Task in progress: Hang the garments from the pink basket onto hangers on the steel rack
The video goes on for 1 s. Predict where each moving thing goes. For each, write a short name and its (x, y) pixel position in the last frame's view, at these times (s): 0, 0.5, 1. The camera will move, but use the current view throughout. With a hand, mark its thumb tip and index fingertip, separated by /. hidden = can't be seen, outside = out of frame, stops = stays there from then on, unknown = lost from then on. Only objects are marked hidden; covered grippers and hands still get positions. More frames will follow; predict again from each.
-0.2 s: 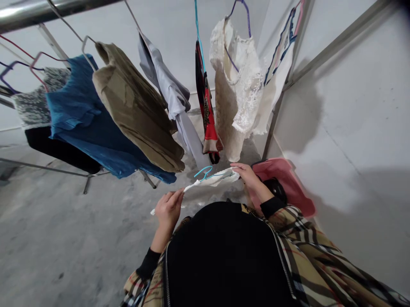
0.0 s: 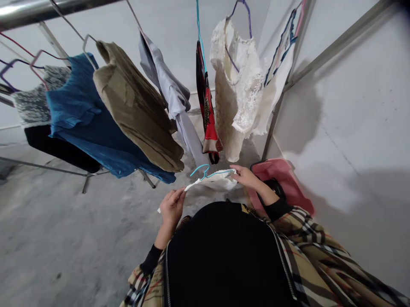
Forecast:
left hand: (184, 192)/(185, 190) (182, 189)/(183, 187) (176, 187)/(176, 184)
right hand: (231, 176)/(227, 168) (239, 171)/(237, 171) (248, 172)/(243, 173)

